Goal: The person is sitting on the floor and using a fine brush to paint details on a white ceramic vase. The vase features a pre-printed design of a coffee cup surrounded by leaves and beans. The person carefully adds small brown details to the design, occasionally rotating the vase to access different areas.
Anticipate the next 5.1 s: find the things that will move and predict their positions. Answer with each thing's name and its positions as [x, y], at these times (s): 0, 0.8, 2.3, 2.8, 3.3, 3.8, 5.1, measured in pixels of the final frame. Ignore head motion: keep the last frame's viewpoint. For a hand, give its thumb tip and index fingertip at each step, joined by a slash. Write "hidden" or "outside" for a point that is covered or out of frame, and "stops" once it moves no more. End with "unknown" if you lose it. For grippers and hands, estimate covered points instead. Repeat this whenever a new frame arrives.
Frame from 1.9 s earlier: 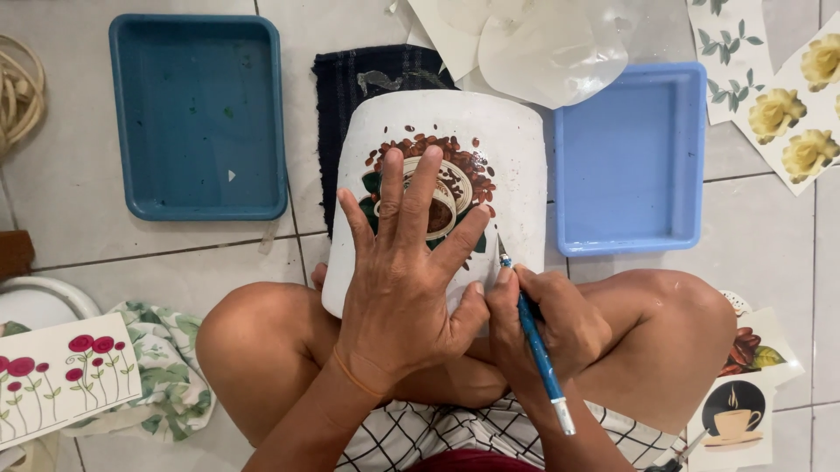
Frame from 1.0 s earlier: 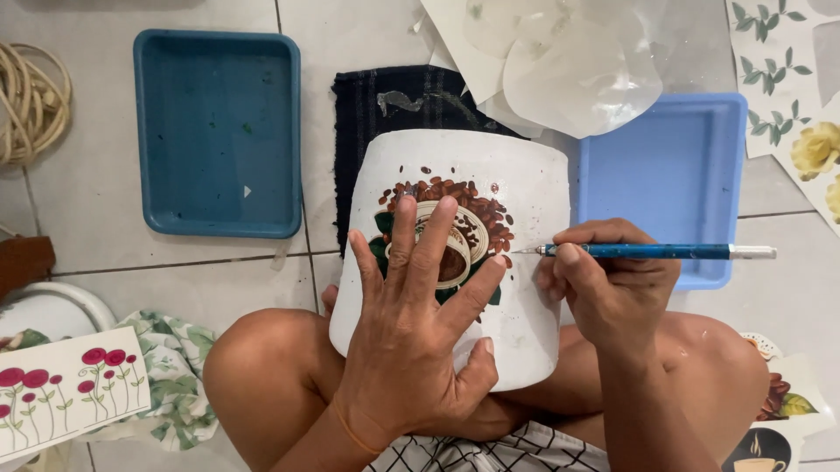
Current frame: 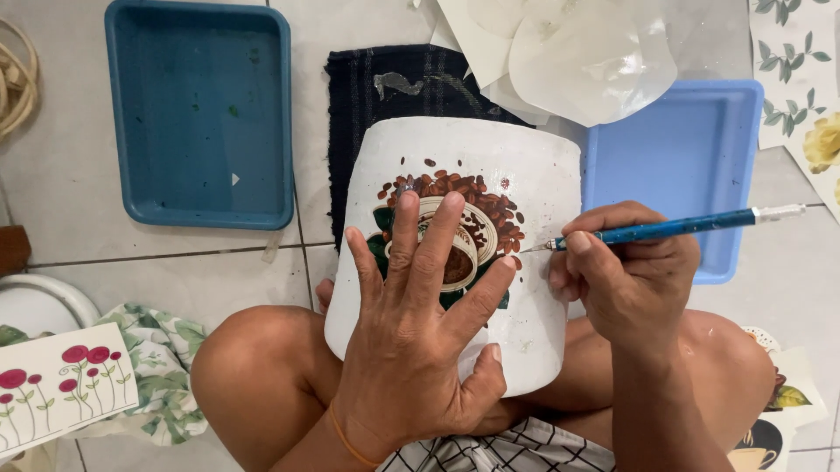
blue-handled craft knife: [664, 229] [621, 139] [605, 350] [574, 369] [629, 357] [667, 258] [668, 221]
right hand: [576, 228]/[573, 237] [553, 204]/[565, 246] [559, 275]/[564, 290] [531, 295]/[546, 314] [573, 276]/[571, 282] [583, 231]/[587, 246] [571, 220]/[584, 228]

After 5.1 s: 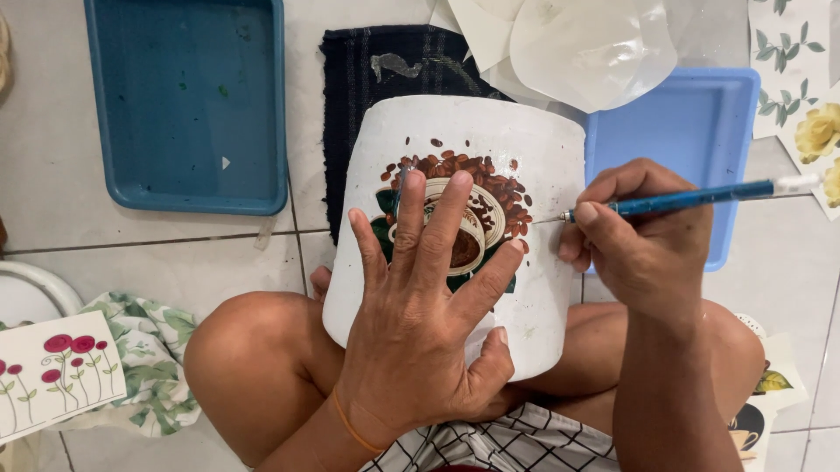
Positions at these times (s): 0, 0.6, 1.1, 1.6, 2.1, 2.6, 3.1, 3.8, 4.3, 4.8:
blue-handled craft knife: [679, 201] [686, 190] [669, 242] [669, 243] [661, 274] [645, 303] [665, 252] [617, 327] [602, 325] [598, 327]
right hand: [579, 201]/[591, 209] [619, 195]/[614, 189] [587, 212]/[582, 223] [580, 211]/[578, 222] [585, 223]/[583, 240] [582, 236]/[586, 247] [584, 207]/[585, 223] [575, 245]/[585, 255] [564, 246]/[565, 258] [559, 242]/[559, 260]

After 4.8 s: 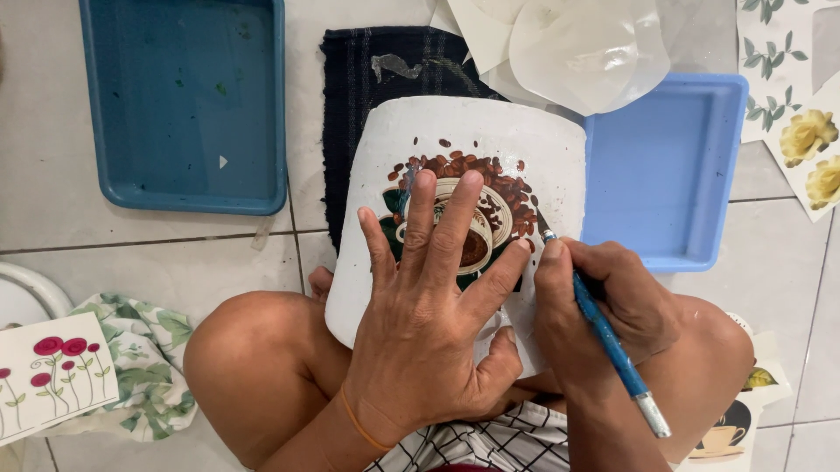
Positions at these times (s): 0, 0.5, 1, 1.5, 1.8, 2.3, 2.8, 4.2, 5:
blue-handled craft knife: [601, 325] [598, 331] [689, 265] [679, 194] [678, 195] [673, 183] [678, 176] [666, 226] [650, 268]
right hand: [563, 243]/[562, 261] [563, 247]/[559, 270] [617, 232]/[626, 223] [597, 191]/[592, 198] [593, 189]/[589, 197] [588, 180]/[583, 193] [598, 179]/[597, 188] [577, 197]/[581, 204] [580, 211]/[586, 226]

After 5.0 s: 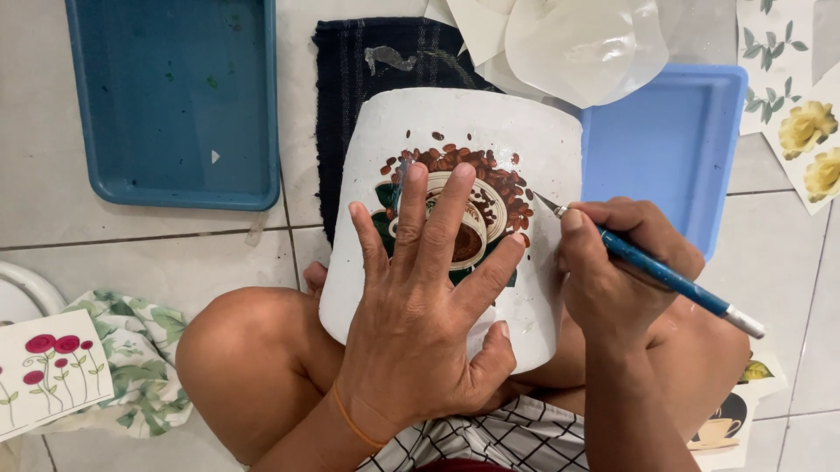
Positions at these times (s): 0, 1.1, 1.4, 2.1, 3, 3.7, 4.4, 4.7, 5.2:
white vase with coffee design: [454, 228] [454, 232] [454, 233] [454, 233] [453, 233] [463, 229] [473, 222] [509, 212] [455, 233]
blue-handled craft knife: [647, 264] [662, 210] [659, 211] [659, 208] [655, 218] [653, 232] [646, 228] [654, 215] [639, 210]
left hand: [493, 326]/[525, 236] [498, 333]/[525, 243] [498, 331]/[525, 243] [498, 329]/[523, 243] [497, 333]/[525, 244] [525, 292]/[537, 234] [532, 300]/[531, 237] [501, 307]/[478, 175] [505, 161]/[502, 80]
right hand: [576, 206]/[582, 220] [571, 180]/[573, 187] [565, 180]/[568, 188] [565, 178]/[569, 185] [564, 182]/[571, 193] [560, 191]/[563, 199] [556, 194]/[556, 193] [566, 181]/[564, 188] [553, 180]/[553, 186]

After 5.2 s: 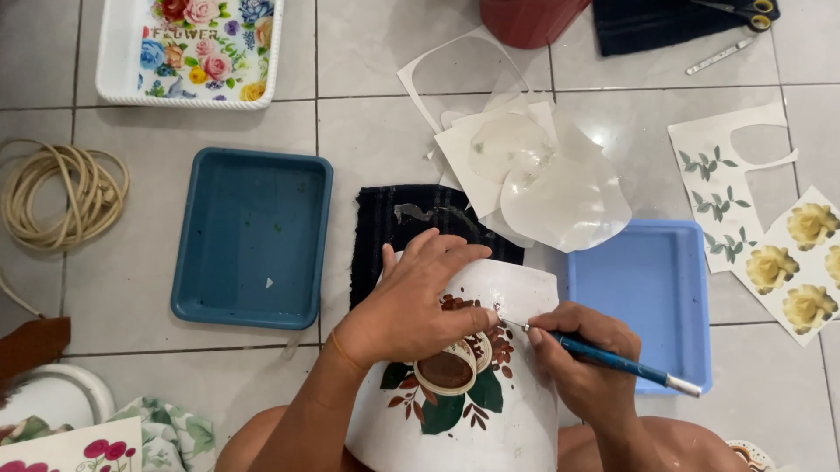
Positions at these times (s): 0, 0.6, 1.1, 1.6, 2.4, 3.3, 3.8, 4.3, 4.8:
white vase with coffee design: [457, 370] [461, 349] [461, 349] [463, 350] [462, 348] [467, 376] [463, 383] [461, 377] [458, 375]
blue-handled craft knife: [602, 357] [606, 365] [600, 373] [595, 384] [577, 392] [627, 396] [630, 419] [609, 435] [606, 435]
right hand: [534, 327]/[535, 332] [536, 336]/[538, 334] [534, 335]/[536, 336] [540, 343]/[539, 342] [545, 352]/[546, 352] [588, 351]/[581, 352] [567, 371]/[564, 371] [546, 385]/[546, 384] [548, 385]/[545, 385]

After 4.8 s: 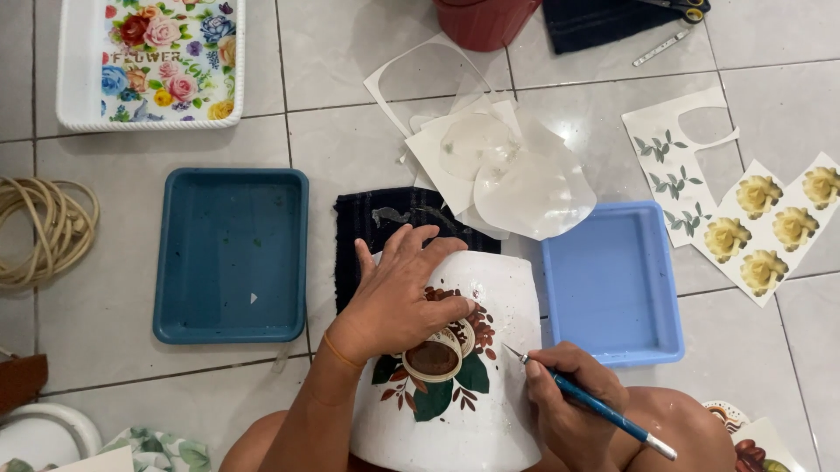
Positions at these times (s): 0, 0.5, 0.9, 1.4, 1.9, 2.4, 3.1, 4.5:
blue-handled craft knife: [589, 401] [592, 408] [594, 410] [584, 404] [584, 407] [588, 401] [602, 388] [588, 387]
right hand: [533, 362]/[530, 363] [536, 366]/[533, 366] [538, 369]/[535, 369] [530, 362]/[527, 363] [530, 364]/[526, 369] [535, 358]/[531, 361] [547, 345]/[544, 349] [535, 343]/[532, 346]

